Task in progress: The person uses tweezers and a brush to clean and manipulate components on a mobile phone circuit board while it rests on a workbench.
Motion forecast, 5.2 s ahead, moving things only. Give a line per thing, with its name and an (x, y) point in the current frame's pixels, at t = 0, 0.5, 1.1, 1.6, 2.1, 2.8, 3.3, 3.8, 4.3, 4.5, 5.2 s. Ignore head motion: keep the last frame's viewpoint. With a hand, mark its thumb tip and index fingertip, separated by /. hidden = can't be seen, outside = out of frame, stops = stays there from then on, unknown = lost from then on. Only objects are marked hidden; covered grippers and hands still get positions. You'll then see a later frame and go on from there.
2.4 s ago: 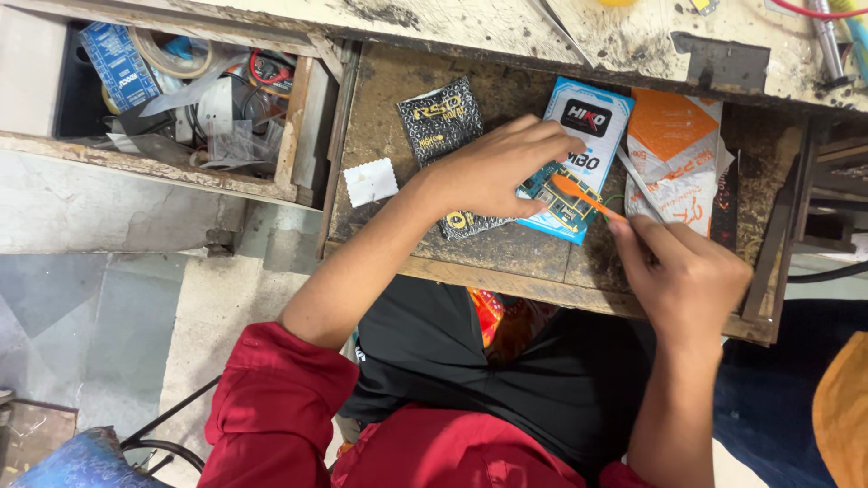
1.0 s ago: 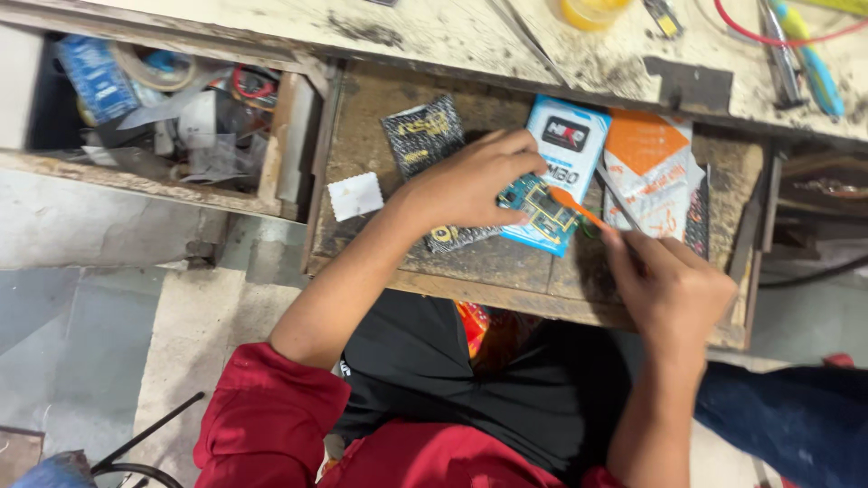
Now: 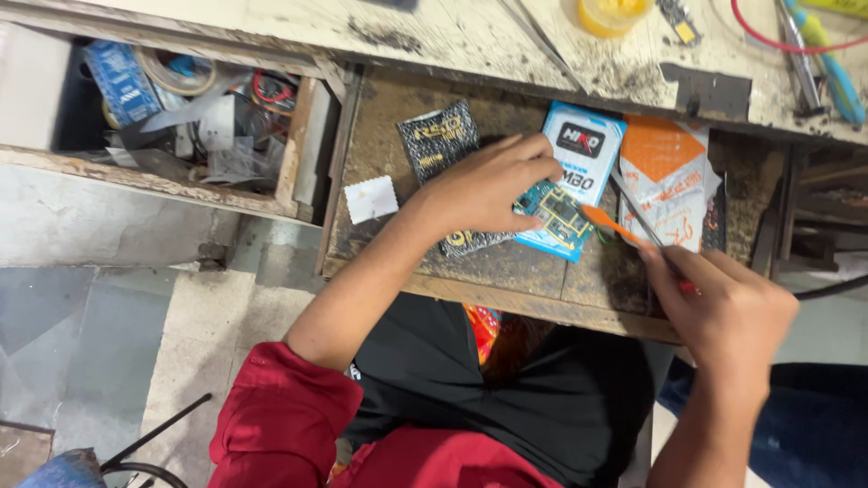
green phone circuit board: (556, 214) (559, 205) (556, 206) (555, 203) (556, 203) (556, 205) (553, 205) (558, 196) (564, 191) (566, 189) (564, 196)
orange toothbrush: (644, 248) (671, 256) (632, 247) (617, 249) (631, 244) (626, 246) (615, 246) (646, 256) (640, 261) (640, 253) (621, 239)
left hand: (535, 226)/(556, 175) (539, 228)/(557, 167) (545, 190)/(543, 179) (545, 186)/(542, 174) (545, 187)/(544, 175) (544, 187)/(542, 177) (545, 187)/(542, 178) (549, 183)/(547, 172) (556, 180)/(562, 157) (550, 185)/(566, 151) (541, 186)/(550, 167)
right hand: (649, 247)/(668, 252) (670, 253)/(678, 246) (624, 238)/(636, 260) (605, 237)/(620, 255) (624, 235)/(639, 246) (636, 255)/(629, 238) (626, 258)/(620, 242) (649, 266)/(654, 251) (639, 269)/(649, 255) (639, 263)/(647, 249) (620, 252)/(625, 232)

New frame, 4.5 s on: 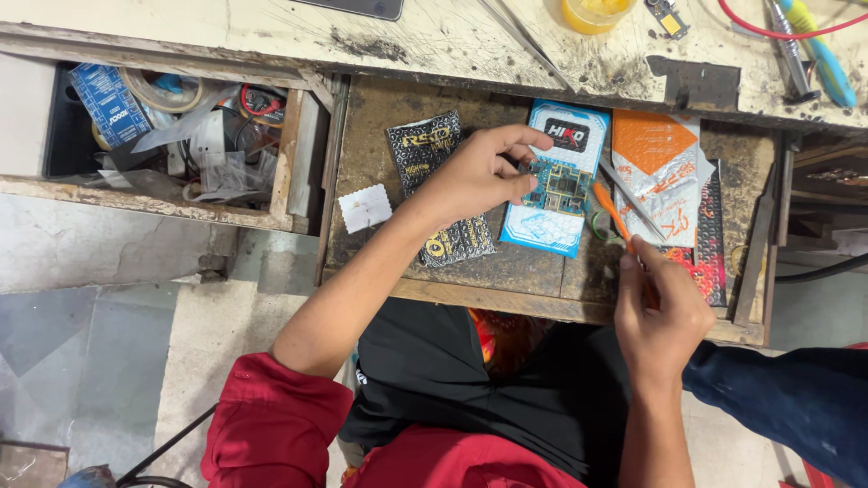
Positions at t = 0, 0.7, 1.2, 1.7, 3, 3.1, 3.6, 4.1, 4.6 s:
green phone circuit board: (555, 186) (553, 192) (550, 187) (549, 190) (552, 171) (549, 169) (557, 185) (536, 184) (526, 197)
orange toothbrush: (631, 247) (611, 233) (595, 242) (604, 229) (661, 216) (656, 217) (619, 196) (627, 231) (613, 224)
left hand: (539, 182)/(553, 147) (530, 183)/(539, 164) (527, 181)/(536, 162) (526, 183)/(536, 163) (524, 167)/(531, 130) (530, 162)/(537, 126) (547, 159)/(556, 123) (538, 169)/(542, 137) (534, 180)/(537, 145)
right hand: (630, 256)/(638, 242) (610, 246)/(614, 226) (597, 255)/(597, 229) (598, 239)/(601, 225) (659, 224)/(672, 212) (655, 222)/(673, 205) (581, 209)/(587, 199) (628, 233)/(629, 212) (607, 234)/(610, 218)

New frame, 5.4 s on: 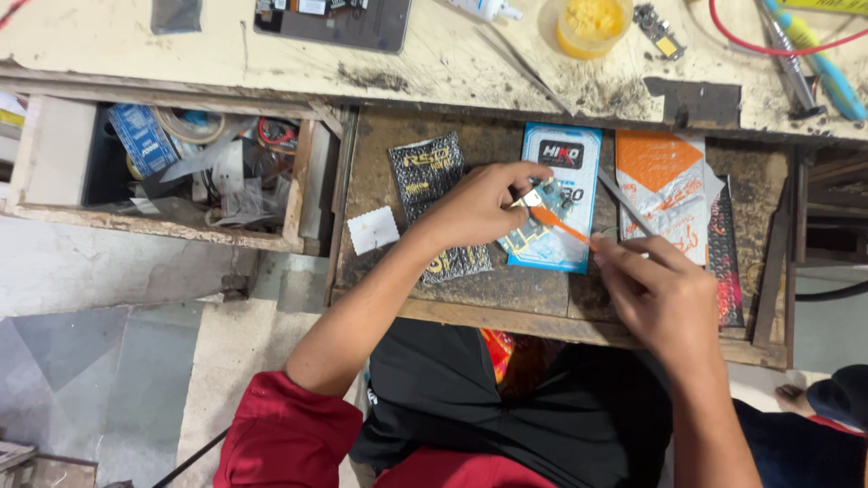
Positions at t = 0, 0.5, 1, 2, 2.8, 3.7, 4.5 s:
green phone circuit board: (533, 220) (535, 223) (531, 224) (530, 221) (520, 223) (517, 229) (527, 218)
orange toothbrush: (604, 251) (597, 247) (597, 242) (617, 245) (606, 240) (604, 250) (586, 263)
right hand: (609, 254)/(610, 237) (603, 250)/(603, 231) (600, 249)/(601, 233) (614, 254)/(616, 238) (608, 244)/(611, 232) (602, 259)/(604, 244) (589, 266)/(591, 255)

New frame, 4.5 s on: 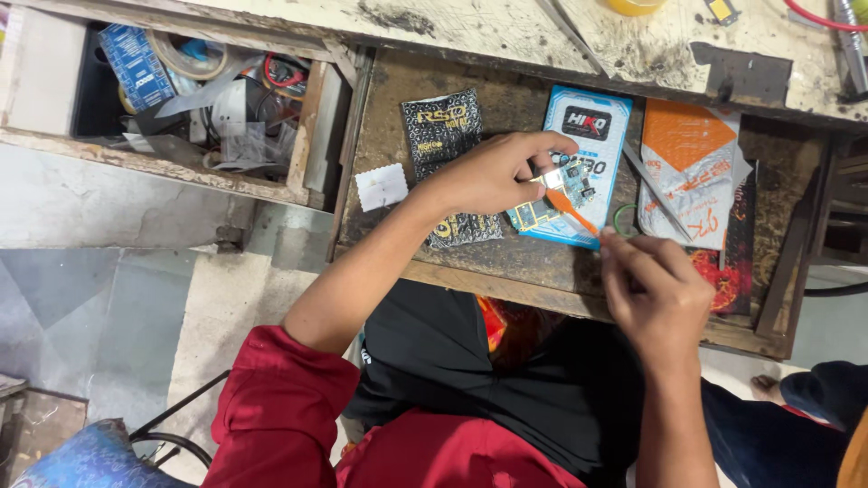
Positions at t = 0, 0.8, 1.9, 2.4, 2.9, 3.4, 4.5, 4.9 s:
green phone circuit board: (549, 194) (560, 182) (568, 165) (561, 169) (561, 169) (563, 169) (561, 180) (560, 176)
orange toothbrush: (609, 244) (634, 237) (650, 241) (631, 230) (635, 224) (633, 212) (631, 222) (619, 222)
left hand: (541, 193)/(574, 147) (552, 183)/(572, 132) (558, 160)/(553, 140) (557, 165)/(559, 142) (556, 164)/(557, 145) (555, 164)/(557, 145) (543, 166)/(561, 150) (542, 169)/(562, 151)
right hand: (612, 248)/(615, 236) (635, 244)/(641, 230) (648, 253)/(659, 233) (624, 237)/(628, 222) (628, 230)/(631, 218) (624, 217)/(628, 202) (625, 227)/(629, 209) (622, 224)/(626, 206)

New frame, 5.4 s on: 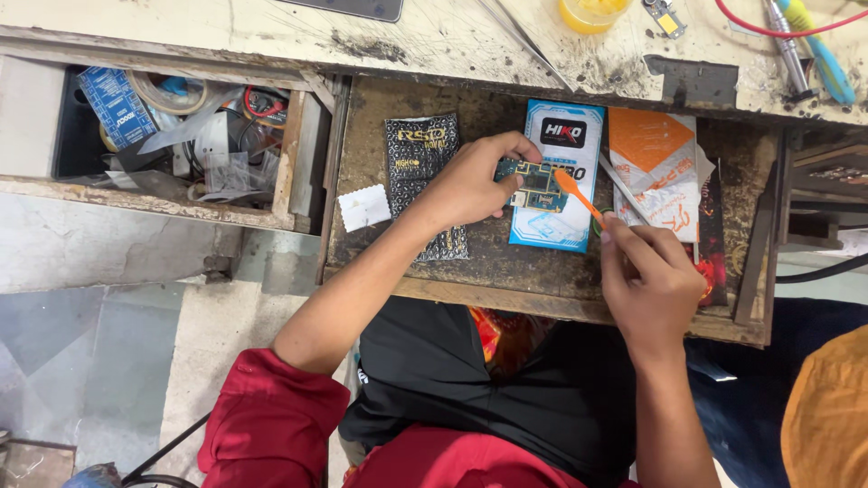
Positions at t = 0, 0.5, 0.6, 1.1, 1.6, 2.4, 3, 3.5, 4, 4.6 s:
green phone circuit board: (536, 184) (536, 186) (535, 185) (535, 185) (534, 187) (542, 191) (550, 192) (543, 200) (543, 203) (543, 208)
orange toothbrush: (609, 228) (606, 238) (611, 226) (612, 238) (600, 227) (713, 239) (727, 236) stops
long metal tweezers: (628, 199) (628, 199) (628, 199) (628, 199) (628, 199) (628, 199) (628, 199) (625, 198) (704, 235) (721, 241)
left hand: (521, 180)/(535, 159) (520, 179)/(535, 162) (520, 180)/(535, 162) (520, 180)/(537, 161) (519, 181)/(536, 165) (530, 180)/(552, 152) (534, 187)/(545, 145) (533, 186)/(551, 143) (532, 186)/(550, 149) (531, 188)/(548, 155)
right hand: (608, 231)/(610, 217) (606, 239)/(608, 221) (609, 229)/(610, 215) (613, 242)/(616, 225) (599, 236)/(600, 220) (719, 257)/(723, 239) (732, 256)/(740, 259) (640, 216)/(649, 214) (685, 242)/(690, 242) (660, 252)/(692, 242)

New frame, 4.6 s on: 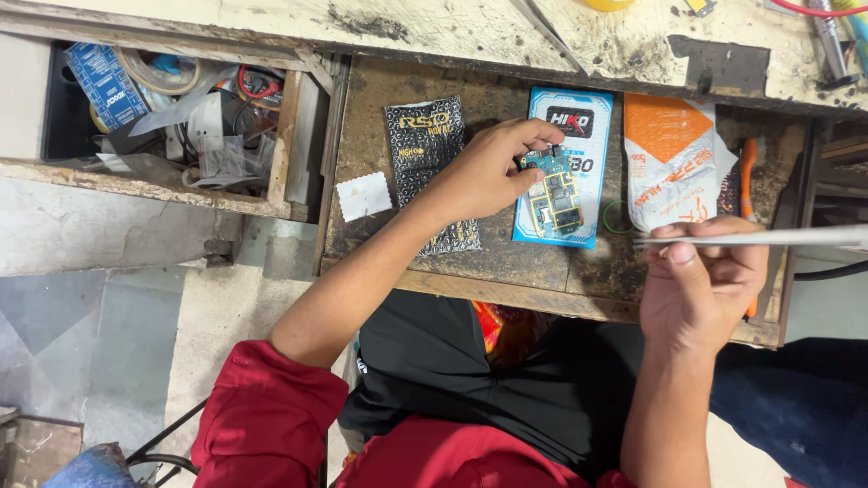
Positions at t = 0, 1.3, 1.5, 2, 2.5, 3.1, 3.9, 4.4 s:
long metal tweezers: (753, 239) (691, 222) (694, 253) (684, 258) (639, 235) (608, 236) (670, 205) (634, 249)
left hand: (541, 172)/(560, 137) (527, 175)/(567, 127) (532, 174)/(570, 127) (531, 170)/(565, 115) (537, 174)/(571, 124) (534, 181)/(571, 128) (539, 180)/(568, 152) (540, 170)/(559, 145)
right hand: (678, 244)/(712, 234) (625, 206)/(644, 201) (625, 222)/(641, 217) (624, 223)/(644, 223) (590, 201)/(609, 201) (568, 201)/(587, 200) (635, 198)/(633, 198) (590, 216)/(614, 212)

